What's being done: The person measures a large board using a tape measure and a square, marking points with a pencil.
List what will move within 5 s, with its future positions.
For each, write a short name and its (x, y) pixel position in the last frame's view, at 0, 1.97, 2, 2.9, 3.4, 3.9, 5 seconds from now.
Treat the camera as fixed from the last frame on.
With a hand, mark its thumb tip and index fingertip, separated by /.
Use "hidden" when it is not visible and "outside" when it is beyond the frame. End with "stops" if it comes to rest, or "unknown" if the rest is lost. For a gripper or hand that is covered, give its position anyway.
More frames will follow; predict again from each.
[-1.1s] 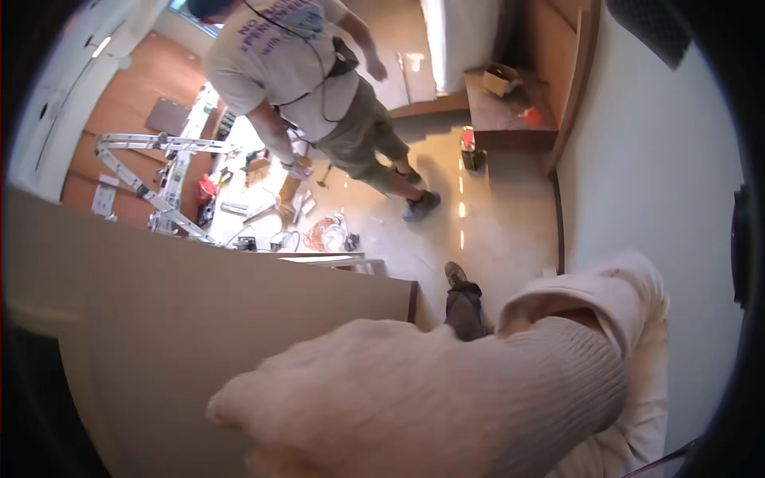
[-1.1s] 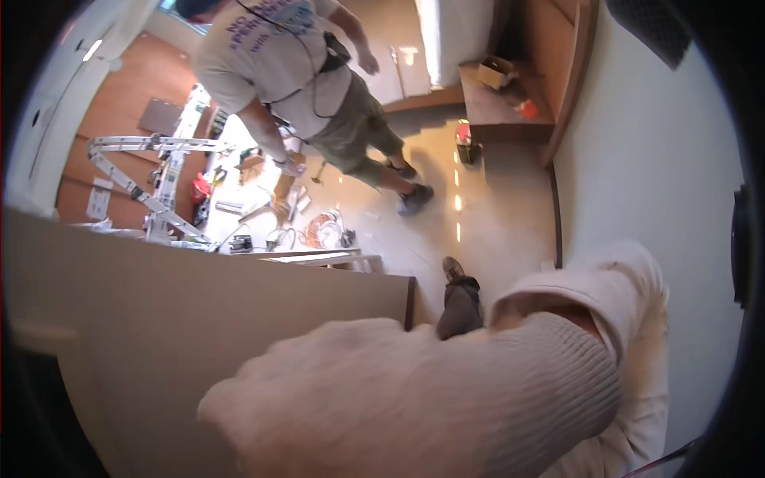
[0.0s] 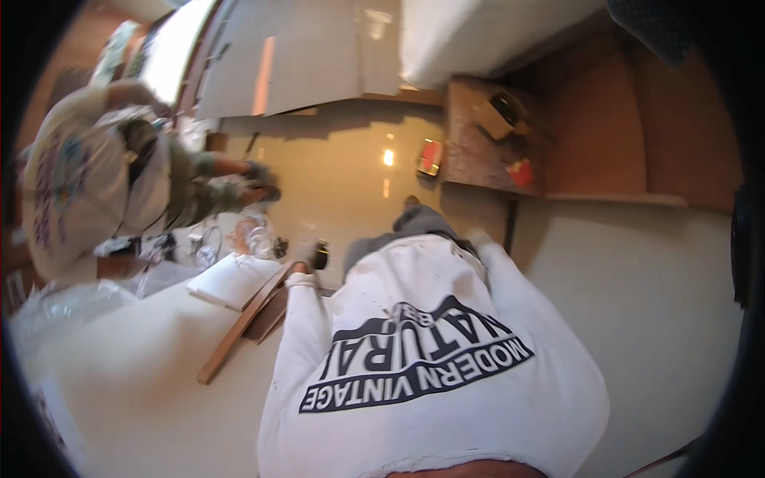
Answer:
black and yellow tape measure: (320, 255) hidden hidden (210, 237) (207, 208) (206, 179) hidden
left hand: (322, 243)/(323, 246) (292, 218)/(297, 223) (294, 215)/(299, 220) (203, 222)/(208, 224) (211, 187)/(215, 190) (203, 174)/(205, 175) (194, 184)/(195, 184)
right hand: (460, 238)/(464, 238) (331, 86)/(336, 88) (327, 83)/(331, 85) (224, 131)/(225, 132) (275, 121)/(278, 119) (237, 106)/(245, 105) (231, 199)/(231, 195)

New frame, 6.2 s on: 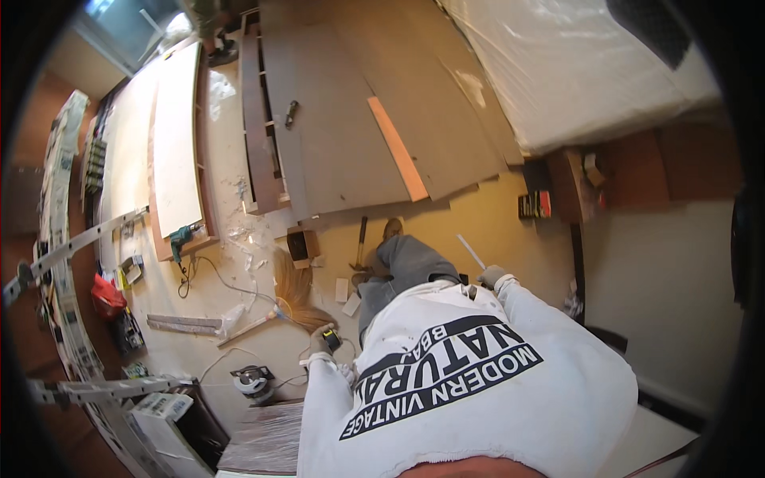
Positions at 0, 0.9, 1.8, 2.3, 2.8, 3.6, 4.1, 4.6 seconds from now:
black and yellow tape measure: (330, 341) (390, 273) (429, 221) (426, 231) (415, 223) (430, 239) (420, 294) (365, 305)
steel L-shaped square: (475, 256) (516, 204) (496, 155) (499, 170) (490, 165) (491, 164) (479, 234) (446, 211)
large brown board: (412, 84) (412, 84) (422, 96) (422, 95) (423, 113) (420, 83) stops
left hand: (326, 324)/(331, 324) (396, 254)/(397, 256) (420, 210)/(423, 214) (414, 223)/(418, 225) (403, 216)/(405, 218) (424, 225)/(431, 228) (414, 278)/(418, 283) (364, 287)/(368, 289)
right hand: (477, 279)/(484, 282) (517, 218)/(515, 220) (499, 172)/(501, 173) (500, 184)/(501, 186) (493, 180)/(495, 183) (495, 180)/(494, 175) (487, 237)/(493, 244) (456, 235)/(457, 232)

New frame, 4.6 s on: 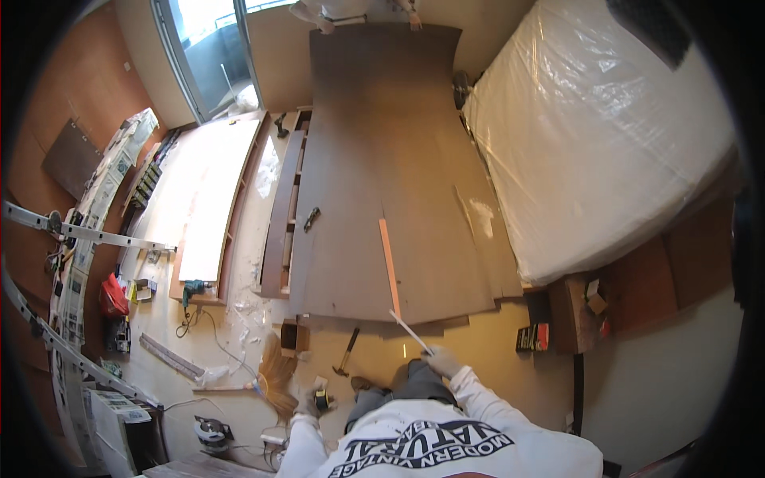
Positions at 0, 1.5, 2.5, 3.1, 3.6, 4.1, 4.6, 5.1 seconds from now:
black and yellow tape measure: (320, 400) (335, 399) (330, 382) (393, 355) (359, 323) (354, 289) (377, 290) (371, 263)
steel L-shaped square: (414, 336) (498, 327) (506, 337) (526, 306) (461, 279) (450, 265) (449, 267) (439, 270)
dark pencil: hidden hidden hidden hidden hidden hidden (390, 276) (375, 245)
left hand: (324, 384)/(328, 388) (341, 392)/(343, 397) (333, 389)/(332, 393) (406, 345)/(403, 351) (372, 322)/(373, 326) (371, 285)/(370, 289) (392, 283)/(390, 288) (380, 254)/(378, 258)
right hand: (421, 359)/(424, 357) (484, 324)/(483, 316) (502, 340)/(501, 341) (515, 304)/(513, 297) (451, 285)/(447, 283) (442, 271)/(440, 271) (444, 274)/(442, 275) (436, 272)/(437, 278)

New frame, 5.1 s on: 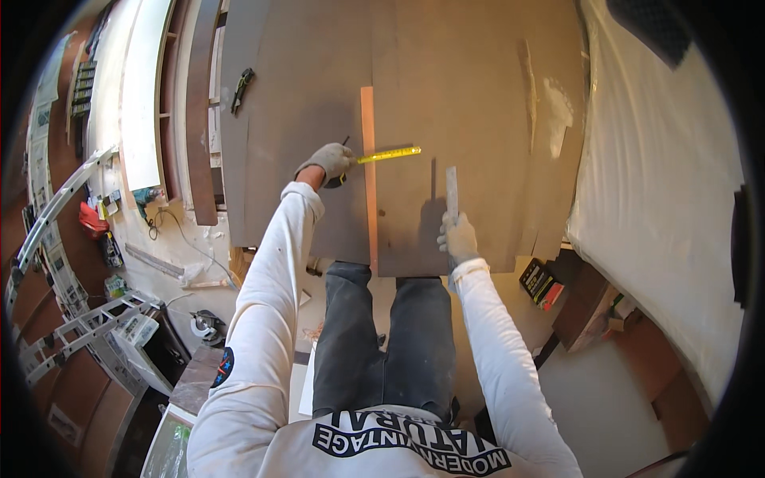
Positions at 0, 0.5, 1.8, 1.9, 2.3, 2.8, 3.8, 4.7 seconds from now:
black and yellow tape measure: (336, 179) (342, 139) (354, 124) stops
steel L-shaped square: (452, 209) (434, 231) (443, 123) (443, 122) stops
dark pencil: (347, 141) (356, 103) hidden hidden hidden hidden (355, 88) (356, 88)
left hand: (353, 163)/(352, 165) (355, 128)/(355, 129) (371, 111)/(358, 110) stops
right hand: (446, 215)/(446, 220) (426, 232)/(423, 236) (435, 105)/(436, 110) (434, 104)/(435, 109) stops

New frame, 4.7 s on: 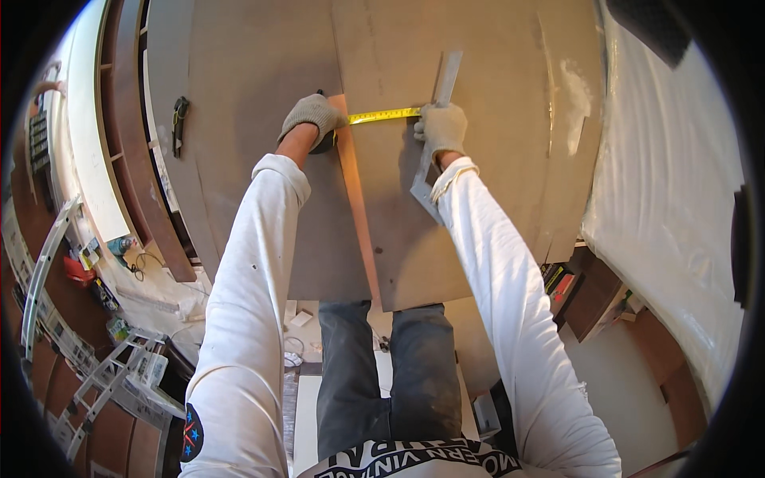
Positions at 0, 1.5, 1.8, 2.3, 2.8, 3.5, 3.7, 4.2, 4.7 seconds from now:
black and yellow tape measure: (325, 140) (349, 314) (332, 319) (336, 356) (343, 366) hidden hidden hidden hidden
steel L-shaped square: (438, 119) (486, 354) (457, 361) (465, 360) (473, 353) (473, 312) (467, 278) (458, 291) (500, 245)
left hand: (341, 120)/(325, 114) (362, 303)/(358, 307) (352, 307)/(343, 310) (348, 338)/(342, 340) (349, 352)/(345, 350) (366, 366)/(349, 353) (353, 365)/(335, 355) (333, 357)/(327, 350) (333, 369)/(333, 366)
right hand: (427, 101)/(421, 109) (472, 349)/(468, 346) (444, 358)/(443, 357) (449, 357)/(459, 352) (459, 353)/(468, 348) (480, 305)/(484, 300) (476, 270)/(481, 262) (453, 280)/(460, 259) (516, 240)/(516, 236)

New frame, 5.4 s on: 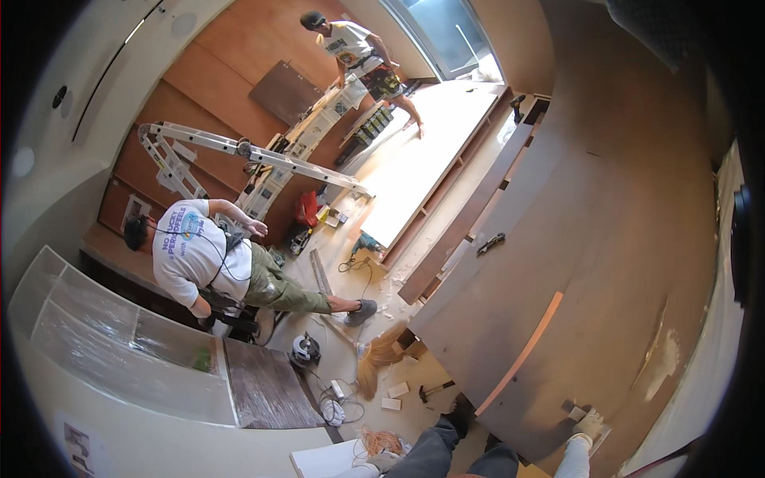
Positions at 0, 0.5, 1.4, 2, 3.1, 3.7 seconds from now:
left hand: (406, 466)/(406, 460) (405, 449)/(398, 461) outside outside outside outside
right hand: (588, 418)/(592, 412) (557, 431)/(565, 426) (580, 373)/(578, 368) (513, 456)/(515, 446) (500, 405)/(506, 397) (448, 360)/(457, 355)

